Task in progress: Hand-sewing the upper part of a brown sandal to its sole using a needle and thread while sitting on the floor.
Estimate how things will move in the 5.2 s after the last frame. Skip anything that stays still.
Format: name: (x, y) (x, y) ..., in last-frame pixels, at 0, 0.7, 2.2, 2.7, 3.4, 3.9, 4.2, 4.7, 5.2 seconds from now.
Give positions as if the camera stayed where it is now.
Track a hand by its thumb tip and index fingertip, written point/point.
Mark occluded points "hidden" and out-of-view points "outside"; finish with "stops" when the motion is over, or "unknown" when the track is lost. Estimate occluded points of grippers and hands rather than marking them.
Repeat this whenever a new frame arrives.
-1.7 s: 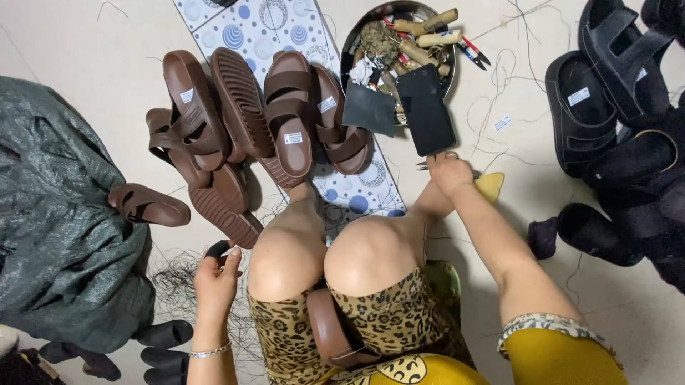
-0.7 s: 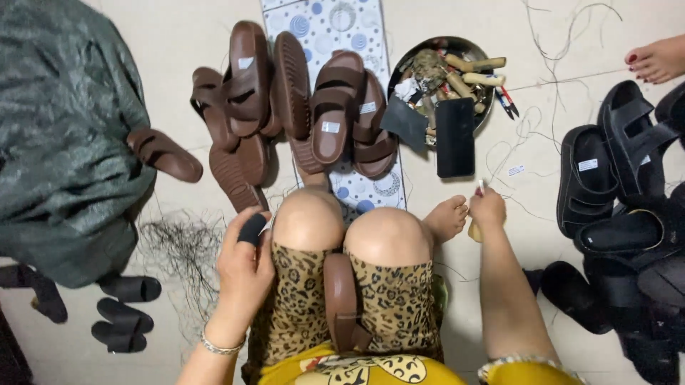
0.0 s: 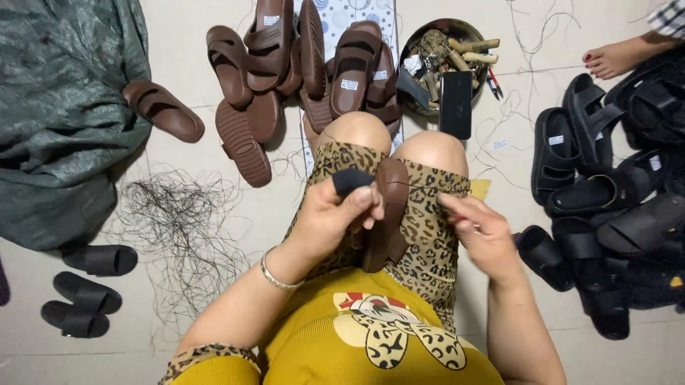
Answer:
brown sandal with partly stitched sole: (387, 214) (387, 214) (387, 214) (387, 214) (389, 223) (387, 178) (396, 174) (399, 172) (398, 159)
small red thread snips: (456, 217) hidden (438, 199) (398, 207) (470, 234) stops
wooden-handled sewing awl: hidden hidden (453, 222) hidden hidden (486, 255) (466, 249) (412, 234) (417, 232)
dark sewing thread: (394, 184) hidden (383, 206) (364, 207) hidden hidden hidden hidden hidden
left hand: (371, 188)/(380, 198) (430, 209)/(435, 221) (373, 212)/(358, 226) (362, 206)/(363, 215) (423, 183)/(391, 175) (375, 259)/(369, 238) (362, 243)/(357, 191) (381, 254)/(381, 189) (395, 250)/(383, 189)
right hand: (460, 223)/(446, 200) (431, 208)/(433, 221) (432, 206)/(440, 189) (418, 212)/(419, 201) (461, 233)/(473, 230) (492, 214)/(500, 205) (445, 252)/(432, 224) (425, 255)/(401, 233) (437, 258)/(418, 237)

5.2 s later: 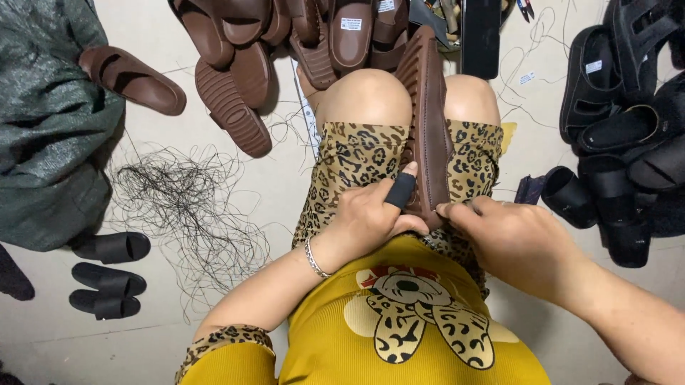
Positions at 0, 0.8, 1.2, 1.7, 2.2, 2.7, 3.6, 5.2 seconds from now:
brown sandal with partly stitched sole: (427, 128) (428, 146) stops
wooden-handled sewing awl: (455, 212) (480, 265) (480, 265) (480, 265) (480, 265) (480, 265) (578, 255) (563, 306)
dark sewing thread: hidden (397, 269) (373, 260) (515, 188) (468, 240) (352, 242) (486, 214) (333, 220)
left hand: (430, 234)/(410, 166) (342, 291)/(393, 254) (311, 276)/(390, 256) (252, 151)/(220, 122) (337, 288)/(348, 290) (292, 195)/(296, 184) (357, 205)/(363, 172) (125, 160)/(133, 190)
right hand: (476, 235)/(454, 214) (435, 295)/(432, 309) (383, 276)/(365, 236) (520, 217)/(501, 214) (604, 191)/(586, 190) unknown

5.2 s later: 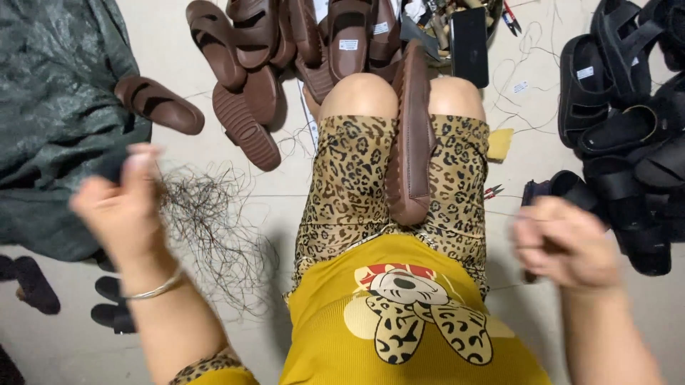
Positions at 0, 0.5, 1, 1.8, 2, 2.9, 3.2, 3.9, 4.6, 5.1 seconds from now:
wooden-handled sewing awl: (532, 262) (584, 240) (629, 221) (438, 183) (440, 185) (454, 182) (444, 181) (423, 177) (478, 215) hidden
dark sewing thread: (321, 200) (312, 201) (326, 194) hidden hidden hidden hidden (386, 196) (433, 224) (428, 247)
left hand: (142, 151)/(148, 177) (69, 155)/(75, 190) (155, 137)/(150, 132) (403, 223)/(395, 157) (405, 224)/(396, 159) (412, 221)/(399, 161) (412, 213)/(397, 160) (375, 207)/(383, 205) (423, 234)/(392, 161) (418, 234)/(400, 184)

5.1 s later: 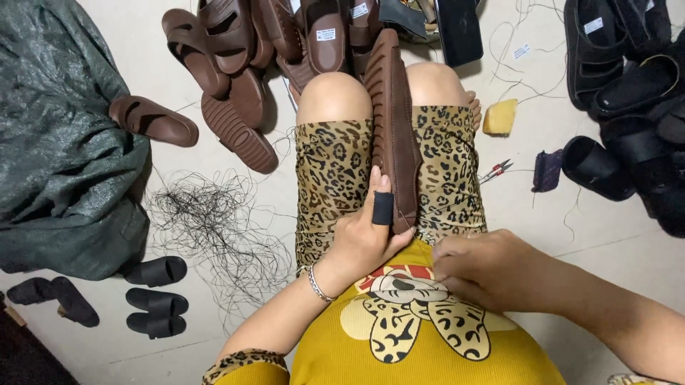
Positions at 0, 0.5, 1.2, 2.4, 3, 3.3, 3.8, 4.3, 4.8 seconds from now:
wooden-handled sewing awl: hidden hidden (468, 230) (432, 234) (476, 226) (449, 227) (455, 224) hidden hidden
dark sewing thread: (425, 241) (422, 232) (418, 218) (399, 224) (418, 217) (409, 218) (408, 216) (381, 209) (397, 212)
left hand: (414, 227)/(387, 179) (248, 165)/(243, 154) (379, 218)/(377, 204) (371, 221)/(354, 230) (364, 220)/(344, 235) (369, 221)/(351, 235) (368, 222)/(345, 237) (371, 218)/(355, 228) (293, 185)/(299, 188)
right hand: (448, 266)/(445, 266) (422, 228)/(420, 222) (420, 237)/(428, 229) (404, 231)/(407, 229) (451, 222)/(448, 235) (415, 228)/(414, 231) (420, 228)/(416, 213) (448, 224)/(438, 206) (664, 185)/(670, 166)

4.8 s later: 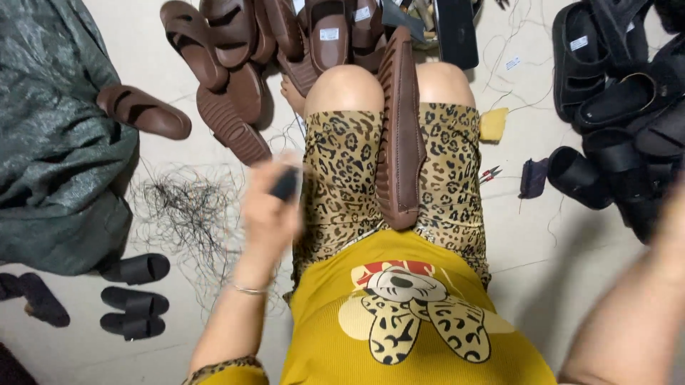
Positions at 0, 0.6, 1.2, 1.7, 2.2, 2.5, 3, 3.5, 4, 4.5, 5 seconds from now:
brown sandal with partly stitched sole: (399, 128) (399, 128) (399, 128) (401, 122) stops
wooden-handled sewing awl: hidden (470, 216) (536, 159) (432, 200) (440, 188) (423, 189) (441, 187) (399, 188) (415, 190) (484, 192) (456, 207)
dark sewing thread: (401, 206) (423, 210) hidden hidden hidden hidden (399, 211) (394, 203) (389, 190) (424, 195) (415, 225)
left hand: (297, 176)/(303, 180) (377, 226)/(355, 221) (273, 181)/(268, 161) (399, 227)/(386, 152) (406, 218)/(386, 151) (405, 219)/(384, 146) (397, 232)/(380, 245) (402, 224)/(385, 229) (388, 205)/(391, 203) (323, 157)/(310, 136) (433, 256)/(420, 264)
right hand: (651, 184)/(657, 166) (440, 211)/(425, 223) (530, 150)/(547, 104) (449, 218)/(417, 196) (440, 208)/(419, 190) (415, 193)/(410, 173) (440, 198)/(417, 179) (402, 193)/(393, 172) (424, 197)/(413, 182) (456, 207)/(456, 215) (423, 222)/(411, 228)

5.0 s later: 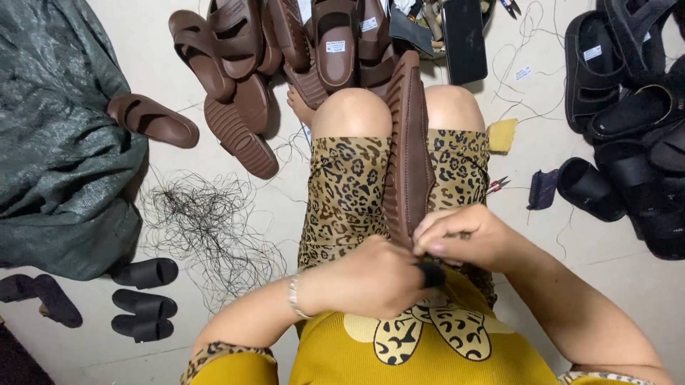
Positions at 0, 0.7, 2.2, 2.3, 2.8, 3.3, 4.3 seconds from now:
wooden-handled sewing awl: (460, 235) (495, 216) (446, 214) (424, 212) (432, 204) (529, 213) hidden
dark sewing thread: (417, 251) (413, 227) hidden hidden (385, 204) (442, 220) hidden
left hand: (435, 285)/(422, 291) (358, 213)/(385, 210) (411, 234)/(395, 171) (410, 235)/(394, 170) (357, 236)/(371, 229) (351, 194)/(346, 184) (244, 173)/(231, 163)
right hand: (426, 249)/(413, 254) (459, 218)/(455, 182) (470, 244)/(427, 212) (438, 222)/(425, 210) (426, 213)/(421, 188) (505, 229)/(478, 195) (600, 125)/(592, 121)

